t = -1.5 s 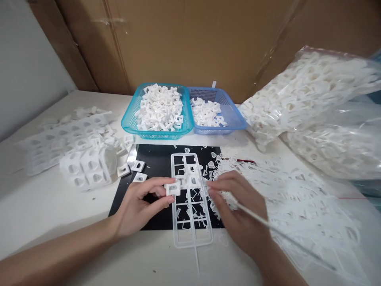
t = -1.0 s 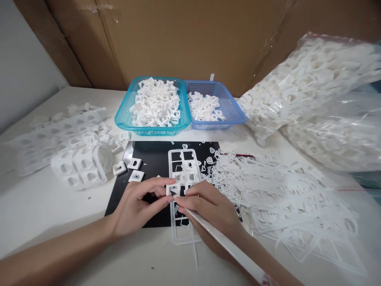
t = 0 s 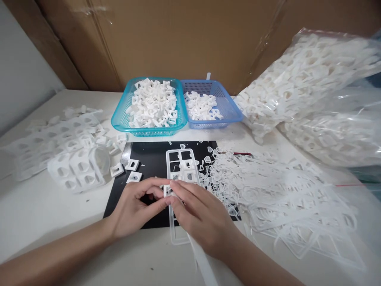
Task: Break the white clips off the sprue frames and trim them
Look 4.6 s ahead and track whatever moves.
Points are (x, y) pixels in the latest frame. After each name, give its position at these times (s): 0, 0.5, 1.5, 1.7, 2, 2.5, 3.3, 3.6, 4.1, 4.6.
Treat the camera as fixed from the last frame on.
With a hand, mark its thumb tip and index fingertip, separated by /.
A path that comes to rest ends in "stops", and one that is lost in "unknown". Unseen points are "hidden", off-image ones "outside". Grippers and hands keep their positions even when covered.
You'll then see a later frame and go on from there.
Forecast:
white square plastic clip: (168, 191) (166, 188) (168, 193) (168, 193) (168, 193) (166, 204) (161, 192) (161, 193) (164, 198) (161, 198)
long thin metal trimming knife: (196, 248) (272, 225) (215, 223) (217, 232) (210, 236) (212, 253) (191, 241) (192, 238) (191, 242) (189, 237)
left hand: (167, 196)/(173, 184) (166, 195)/(170, 181) (169, 199)/(175, 186) (169, 199)/(175, 186) (170, 199)/(175, 186) (169, 202)/(178, 198) (164, 187)/(164, 187) (158, 188)/(160, 183) (163, 194)/(168, 195) (161, 191)/(169, 193)
right hand: (178, 206)/(171, 202) (228, 182)/(223, 167) (182, 203)/(171, 208) (179, 205)/(169, 208) (178, 206)/(166, 205) (177, 226)/(171, 229) (176, 215)/(166, 203) (176, 213)/(169, 199) (176, 218)/(164, 213) (175, 213)/(164, 209)

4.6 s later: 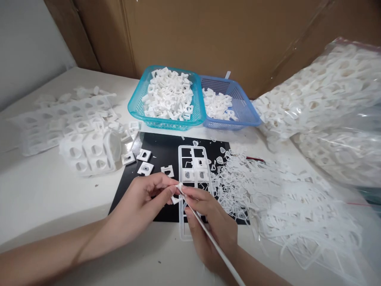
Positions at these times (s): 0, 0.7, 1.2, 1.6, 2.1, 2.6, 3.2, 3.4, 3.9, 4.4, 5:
white square plastic clip: (177, 193) (177, 195) (180, 202) (178, 189) (179, 194) (178, 194) (178, 193) (178, 194) (180, 193) (178, 190) (172, 186)
long thin metal trimming knife: (211, 237) (199, 240) (201, 242) (215, 235) (220, 233) (206, 235) (193, 251) (193, 254) (197, 252) (219, 241) (260, 213)
left hand: (178, 186)/(184, 189) (178, 186)/(185, 190) (182, 190)/(188, 197) (177, 183)/(181, 176) (180, 189)/(188, 182) (178, 188)/(188, 181) (179, 188)/(187, 180) (178, 188)/(187, 178) (178, 188)/(186, 176) (177, 188)/(181, 176) (179, 186)/(172, 186)
right hand: (192, 209)/(185, 204) (185, 213)/(174, 195) (187, 201)/(178, 187) (195, 210)/(188, 202) (192, 203)/(183, 199) (187, 202)/(178, 199) (186, 205)/(175, 196) (184, 204)/(175, 194) (187, 199)/(178, 193) (203, 192)/(194, 185) (213, 184)/(209, 182)

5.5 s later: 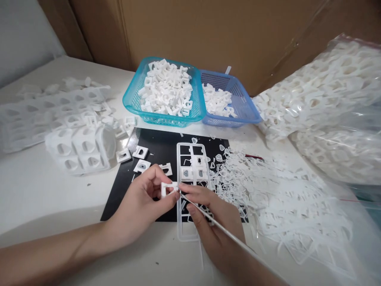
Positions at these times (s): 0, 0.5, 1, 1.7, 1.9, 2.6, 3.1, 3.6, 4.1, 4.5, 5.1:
long thin metal trimming knife: (229, 234) (218, 238) (229, 233) (218, 238) (207, 241) (227, 225) (210, 238) (194, 245) (197, 257) (193, 262) (216, 246)
left hand: (177, 189)/(166, 190) (176, 188)/(171, 189) (176, 190)/(171, 190) (176, 191)/(169, 193) (175, 191)/(171, 192) (174, 187)/(169, 188) (174, 192)/(170, 193) (173, 194)/(172, 190) (177, 186)/(174, 186) (172, 193)/(172, 194) (171, 206)/(170, 198)
right hand: (192, 205)/(185, 201) (194, 205)/(182, 198) (201, 194)/(190, 186) (191, 206)/(181, 202) (189, 208)/(178, 201) (188, 197)/(179, 197) (187, 205)/(179, 202) (186, 203)/(174, 199) (185, 206)/(175, 199) (176, 211)/(168, 217) (194, 193)/(184, 183)

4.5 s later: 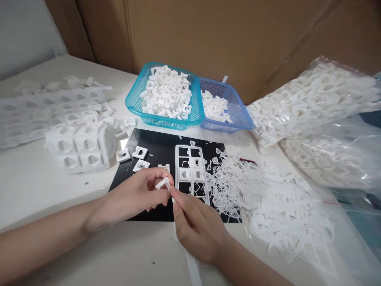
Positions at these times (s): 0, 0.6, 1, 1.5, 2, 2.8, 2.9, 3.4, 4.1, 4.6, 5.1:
white square plastic clip: (164, 184) (163, 186) (170, 188) (176, 185) (178, 195) (179, 196) (180, 195) (178, 195) (178, 195) (177, 192) (176, 192)
long thin metal trimming knife: (190, 258) (213, 241) (238, 223) (243, 230) (230, 232) (244, 232) (248, 233) (233, 237) (224, 240) (203, 245) (195, 256)
left hand: (171, 193)/(171, 193) (169, 204)/(169, 197) (177, 191)/(171, 189) (176, 183)/(170, 181) (178, 187)/(180, 190) (178, 198)/(190, 186) (179, 199)/(189, 185) (180, 198)/(186, 184) stops
right hand: (175, 210)/(166, 216) (192, 192)/(184, 181) (206, 189)/(202, 185) (198, 202)/(195, 202) (197, 205)/(191, 201) (200, 201)/(195, 200) (203, 200)/(199, 201) (192, 210)/(189, 212) (190, 210)/(183, 209) (186, 208)/(173, 200) (187, 206)/(175, 204)

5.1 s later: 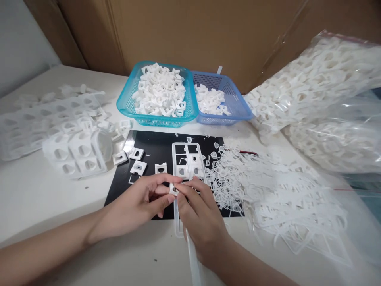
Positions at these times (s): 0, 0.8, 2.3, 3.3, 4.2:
long thin metal trimming knife: (192, 253) (229, 214) (203, 232) (210, 234) (240, 206)
left hand: (177, 195)/(184, 180) (172, 189)/(180, 174) stops
right hand: (183, 204)/(172, 202) (187, 197)/(179, 195) (187, 197)/(172, 192) (181, 197)/(168, 194) (196, 185)/(191, 187)

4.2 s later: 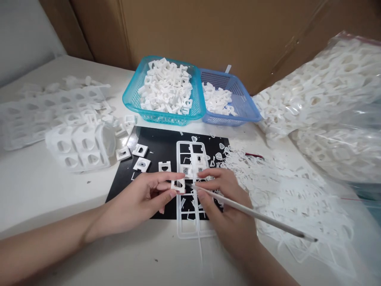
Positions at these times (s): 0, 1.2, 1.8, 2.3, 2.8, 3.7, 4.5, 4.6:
white square plastic clip: (178, 185) (174, 187) (174, 187) (174, 186) (174, 187) (179, 192) (169, 231) (169, 231)
long thin metal trimming knife: (250, 211) (224, 234) (194, 246) (233, 227) (215, 237) (241, 219) hidden hidden
left hand: (178, 189)/(184, 174) (175, 192)/(185, 176) (177, 192)/(185, 176) (177, 190)/(184, 174) (177, 192)/(185, 177) (180, 193)/(193, 177) (172, 225)/(183, 237) (172, 225)/(183, 237)
right hand: (202, 186)/(196, 188) (187, 200)/(177, 196) (186, 202)/(172, 197) (188, 197)/(180, 195) (187, 197)/(177, 194) (190, 195)/(183, 197) (180, 222)/(178, 237) (179, 226)/(177, 242)

